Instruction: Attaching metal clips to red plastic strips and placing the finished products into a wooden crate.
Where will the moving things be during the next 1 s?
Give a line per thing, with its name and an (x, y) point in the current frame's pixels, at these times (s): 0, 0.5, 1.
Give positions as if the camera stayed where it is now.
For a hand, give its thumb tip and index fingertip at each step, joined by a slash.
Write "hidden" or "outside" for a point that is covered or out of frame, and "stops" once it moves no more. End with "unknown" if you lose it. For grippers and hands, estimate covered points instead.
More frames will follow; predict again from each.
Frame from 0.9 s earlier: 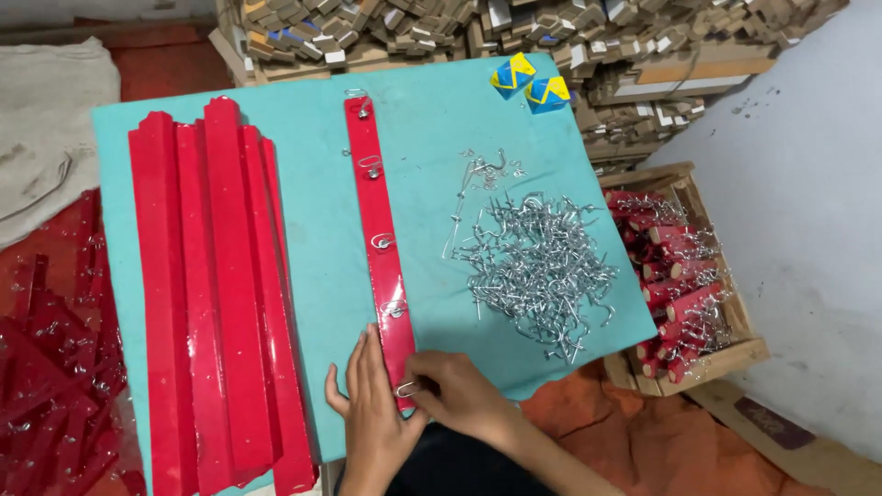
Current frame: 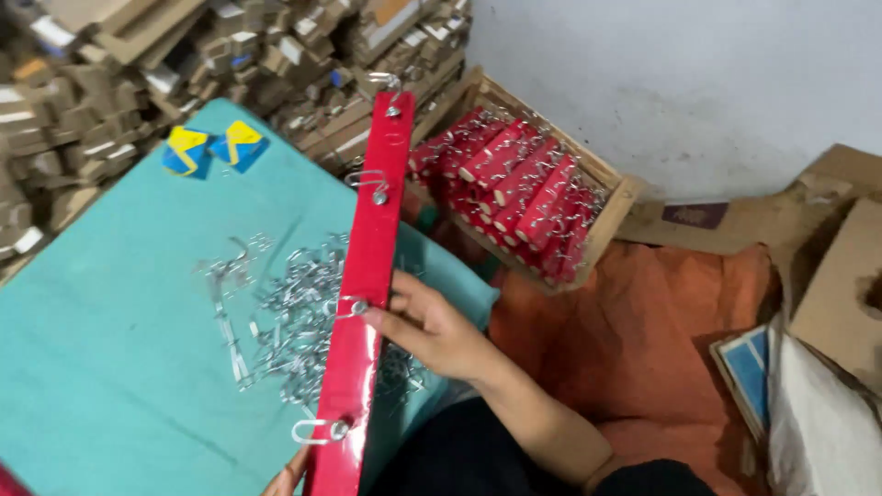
red plastic strip with metal clips: (360, 296) (592, 220) (571, 197)
right hand: (367, 321)/(352, 278) (588, 220)/(591, 217) (570, 193)/(580, 195)

